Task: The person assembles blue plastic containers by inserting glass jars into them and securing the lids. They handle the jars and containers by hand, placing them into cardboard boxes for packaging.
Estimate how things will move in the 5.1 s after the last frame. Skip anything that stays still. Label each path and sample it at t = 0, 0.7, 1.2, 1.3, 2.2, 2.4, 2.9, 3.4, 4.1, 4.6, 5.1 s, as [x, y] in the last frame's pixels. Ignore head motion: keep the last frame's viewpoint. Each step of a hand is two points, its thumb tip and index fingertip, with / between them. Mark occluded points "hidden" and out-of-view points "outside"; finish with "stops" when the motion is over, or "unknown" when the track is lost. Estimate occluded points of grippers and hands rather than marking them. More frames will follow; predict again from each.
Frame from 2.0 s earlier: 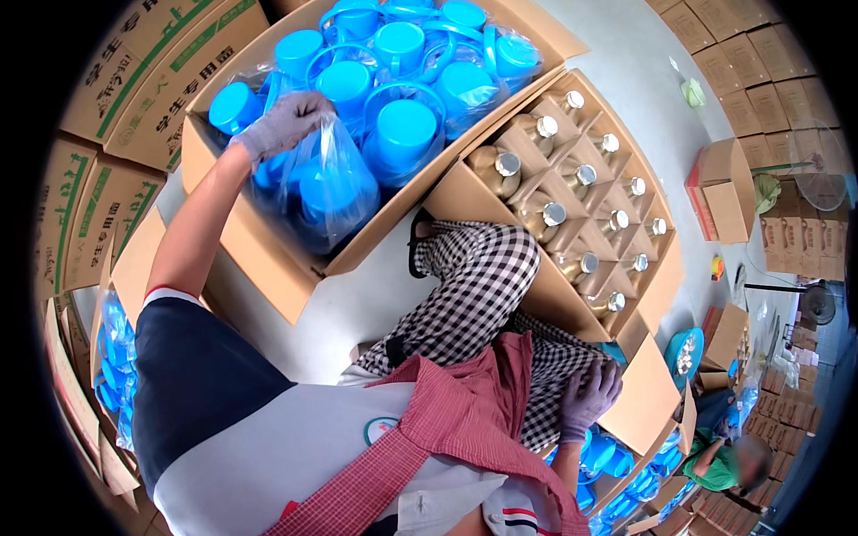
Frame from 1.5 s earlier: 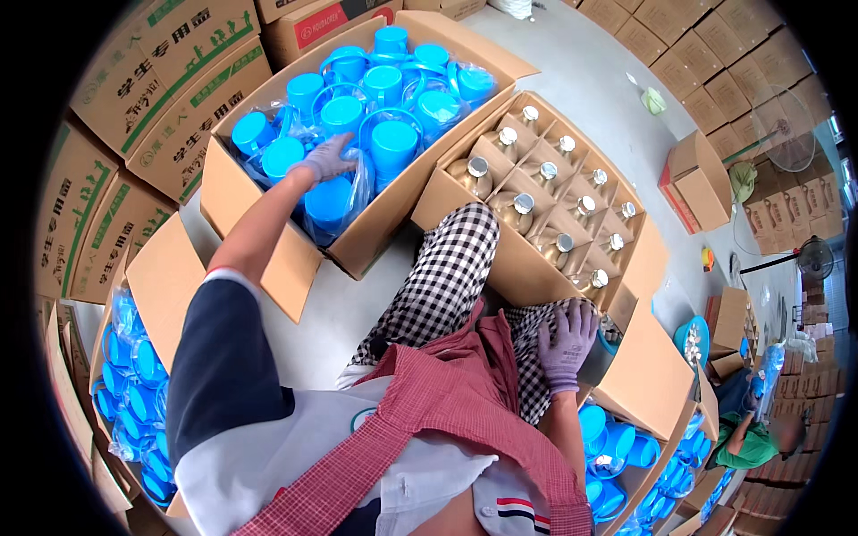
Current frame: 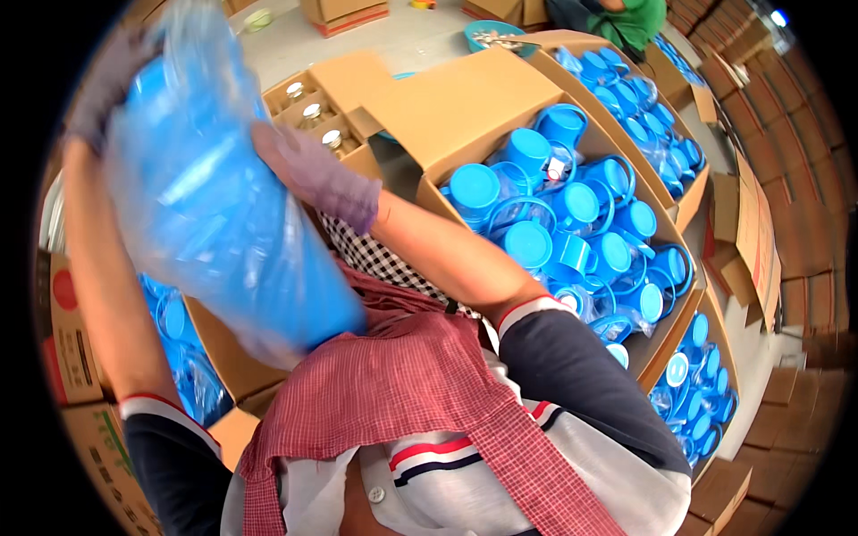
blue thermos body in clear bag: [235, 228] [281, 234] [283, 230] [277, 238] [296, 229] [300, 228] [315, 237] [289, 222] [283, 204] stops
blue thermos shoulder with spout: [168, 107] [218, 148] [229, 126] [222, 121] [273, 168] [278, 173] [287, 173] [259, 158] [296, 102] [324, 142] [324, 142]
silver glass liner: [247, 217] [247, 217] [247, 217] [247, 217] [247, 217] [247, 217] [247, 217] [247, 217] [247, 217] [192, 162] [251, 23]
left hand: [157, 60]/[167, 42] [200, 103]/[225, 107] [223, 82]/[247, 92] [222, 82]/[244, 92] [266, 267]/[219, 218] [249, 203]/[200, 180] [232, 125]/[255, 124] [219, 135]/[185, 130] [231, 168]/[224, 155] [182, 157]/[166, 134] outside
right hand: [257, 158]/[256, 121] [528, 200]/[539, 183] [556, 286]/[569, 239] [556, 298]/[571, 252] [369, 199]/[357, 163] [329, 179]/[328, 136] [266, 115]/[264, 105] [283, 93]/[270, 107] [288, 75]/[301, 57] [322, 99]/[327, 75] [320, 66]/[308, 60]

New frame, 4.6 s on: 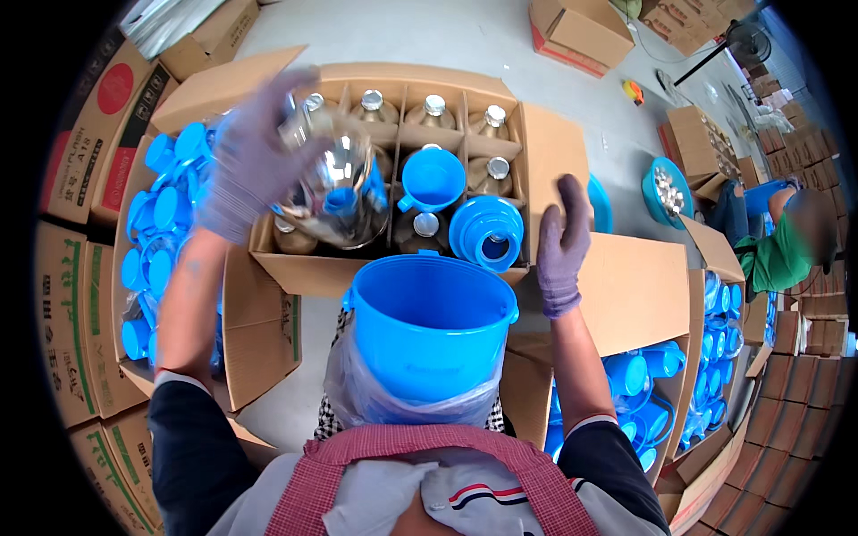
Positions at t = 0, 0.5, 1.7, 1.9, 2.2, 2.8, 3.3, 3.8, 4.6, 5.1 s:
blue thermos shoulder with spout: [487, 233] [487, 233] [710, 225] [699, 223] [691, 233] [640, 130] outside [443, 235] [469, 239] [444, 243]
silver glass liner: [332, 181] [625, 122] [572, 162] [563, 171] [574, 191] [561, 33] [422, 149] hidden hidden hidden
right hand: [536, 209]/[559, 179] [583, 203]/[563, 153] [540, 255]/[564, 240] [542, 245]/[572, 230] [542, 250]/[580, 226] [567, 234]/[585, 201] [539, 177]/[485, 201] [480, 189]/[469, 157] [561, 161]/[475, 167] [601, 190]/[501, 204]

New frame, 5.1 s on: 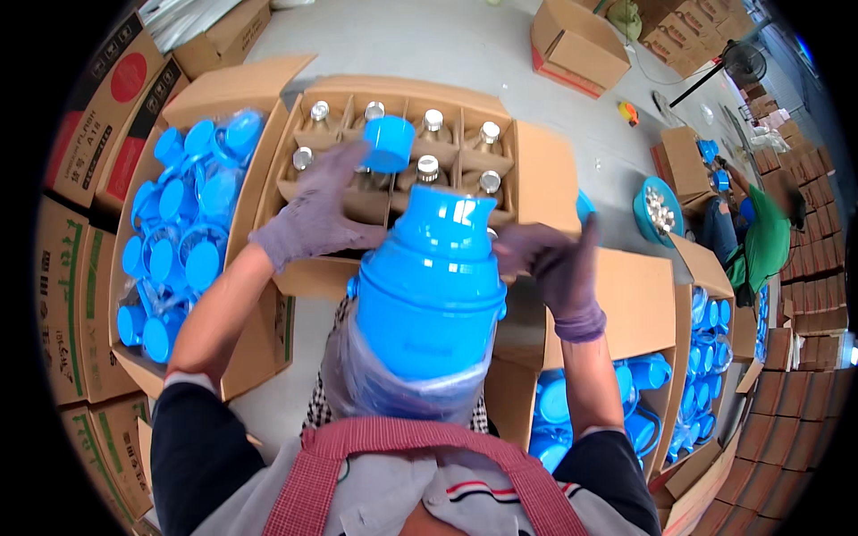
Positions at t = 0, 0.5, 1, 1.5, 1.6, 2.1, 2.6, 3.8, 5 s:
blue thermos body in clear bag: [418, 351] [418, 351] [418, 351] [418, 351] [416, 356] [343, 386] [375, 410] [168, 284] [214, 347]
blue thermos shoulder with spout: [440, 241] [448, 247] [421, 238] [436, 239] [431, 255] [211, 346] [233, 400] [158, 192] [204, 361]
blue thermos body in clear bag: hidden hidden hidden hidden hidden hidden hidden [175, 344] [87, 384]
blue thermos shoulder with spout: hidden hidden hidden hidden hidden hidden hidden [172, 344] [71, 364]
left hand: [404, 233]/[408, 135] [486, 261]/[498, 152] [391, 246]/[381, 165] [431, 228]/[430, 167] [457, 224]/[468, 179] [169, 260]/[209, 227] [181, 330]/[228, 300] [191, 299]/[171, 282] unknown
right hand: [582, 201]/[492, 211] [543, 179]/[470, 184] [526, 236]/[482, 233] [487, 233]/[477, 200] [479, 225]/[463, 208] [447, 436]/[451, 427] [455, 428]/[455, 407] [257, 148]/[265, 109] [167, 362]/[152, 320]

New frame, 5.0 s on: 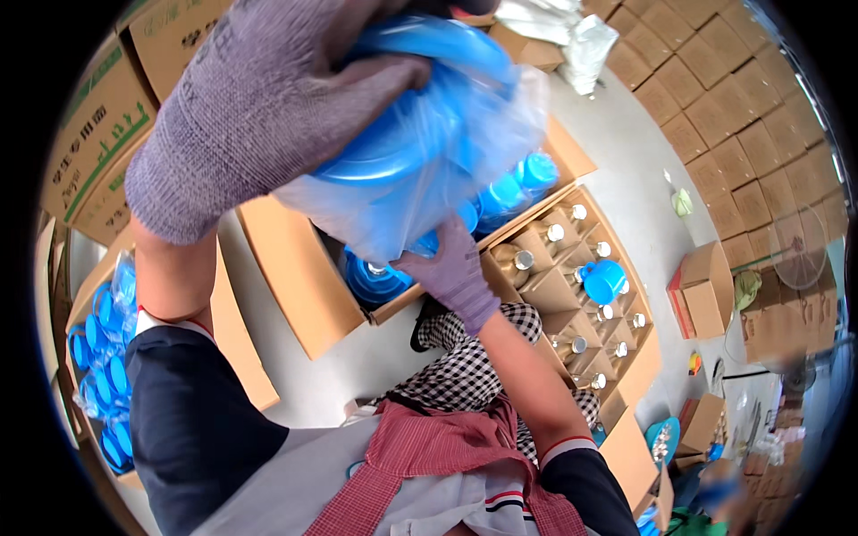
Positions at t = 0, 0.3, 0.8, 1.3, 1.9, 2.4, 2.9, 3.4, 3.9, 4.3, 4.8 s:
blue thermos body in clear bag: [402, 181] [583, 381] [600, 447] [545, 426] [543, 394] [575, 395] stops
blue thermos cup lid: [409, 87] [741, 205] [689, 477] [367, 261] [374, 252] [374, 252] [374, 252] [374, 252] hidden hidden hidden
blue thermos shoulder with spout: [395, 134] [663, 255] [622, 381] [596, 357] [605, 314] [616, 352] [638, 343] [616, 349] [616, 349] [674, 311] [742, 391]
silver glass liner: [522, 263] [522, 263] [522, 263] [522, 263] [522, 263] [522, 263] [522, 263] [643, 273] [701, 373] [650, 387] [658, 362]
right hand: [398, 250]/[423, 210] [534, 283]/[558, 266] [622, 448]/[647, 434] [630, 422]/[644, 408] [638, 347]/[641, 348] [620, 398]/[647, 385] [642, 342]/[664, 343] [629, 353]/[645, 348] [654, 407]/[656, 387] [610, 410]/[624, 417] [613, 388]/[629, 389]

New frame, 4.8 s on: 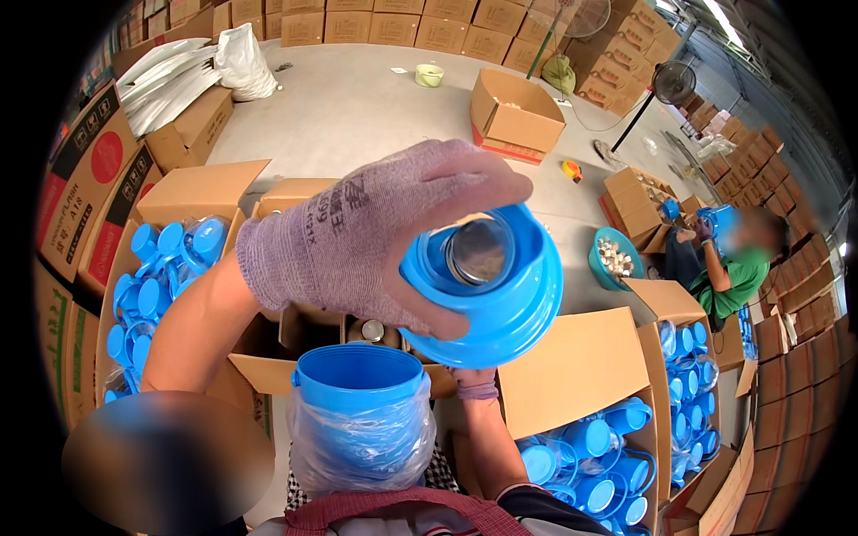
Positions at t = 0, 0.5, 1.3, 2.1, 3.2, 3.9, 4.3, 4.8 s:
blue thermos shoulder with spout: [483, 284] [493, 271] [458, 254] [358, 311] [348, 344] [347, 335] [348, 334] [356, 338]
silver glass liner: [477, 255] [477, 261] [433, 214] [360, 362] hidden hidden hidden hidden
left hand: [445, 310]/[520, 186] [467, 312]/[525, 190] [414, 277]/[461, 146] [357, 262]/[376, 230] [350, 352]/[345, 268] [318, 339]/[304, 256] [340, 332]/[319, 246] [352, 356]/[345, 265]
right hand: [458, 331]/[483, 307] [470, 330]/[487, 313] [468, 323]/[496, 292] [429, 253]/[408, 264] [401, 303]/[367, 303] [467, 284]/[407, 305] [463, 273]/[401, 296] [425, 298]/[394, 306]

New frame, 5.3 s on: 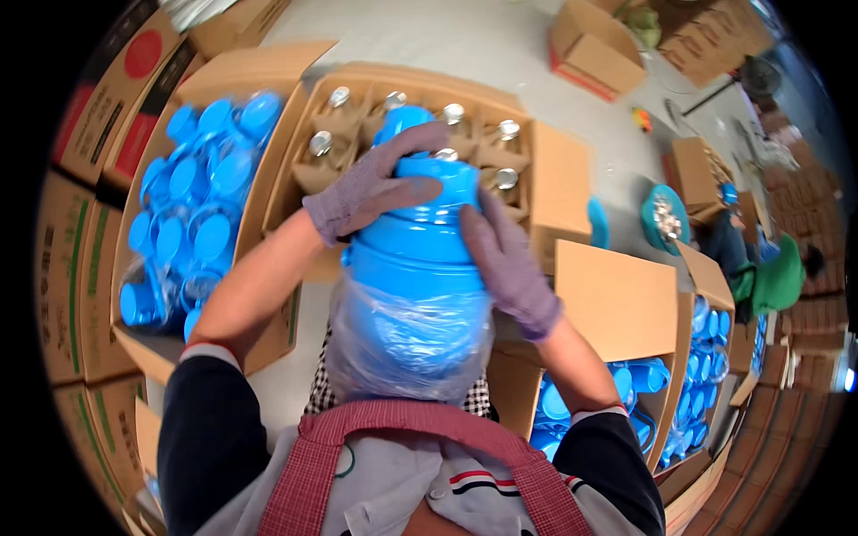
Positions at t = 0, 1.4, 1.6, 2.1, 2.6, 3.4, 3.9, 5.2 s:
blue thermos body in clear bag: [413, 328] [363, 388] [367, 391] [361, 373] [349, 371] [174, 292] [187, 280] [172, 324]
blue thermos shoulder with spout: [425, 214] [237, 344] [234, 342] [231, 334] [217, 336] [183, 192] [211, 145] [166, 318]
left hand: [433, 200]/[441, 128] [198, 305]/[238, 285] [200, 303]/[243, 284] [195, 300]/[223, 279] [182, 318]/[212, 290] [113, 267]/[89, 244] [185, 366]/[193, 360] [129, 285]/[120, 283]
right hand: [457, 212]/[459, 191] [466, 424]/[464, 408] [465, 428]/[462, 410] [454, 412]/[456, 386] [450, 418]/[449, 394] [171, 19]/outside [224, 179]/[223, 173] [173, 281]/[180, 260]

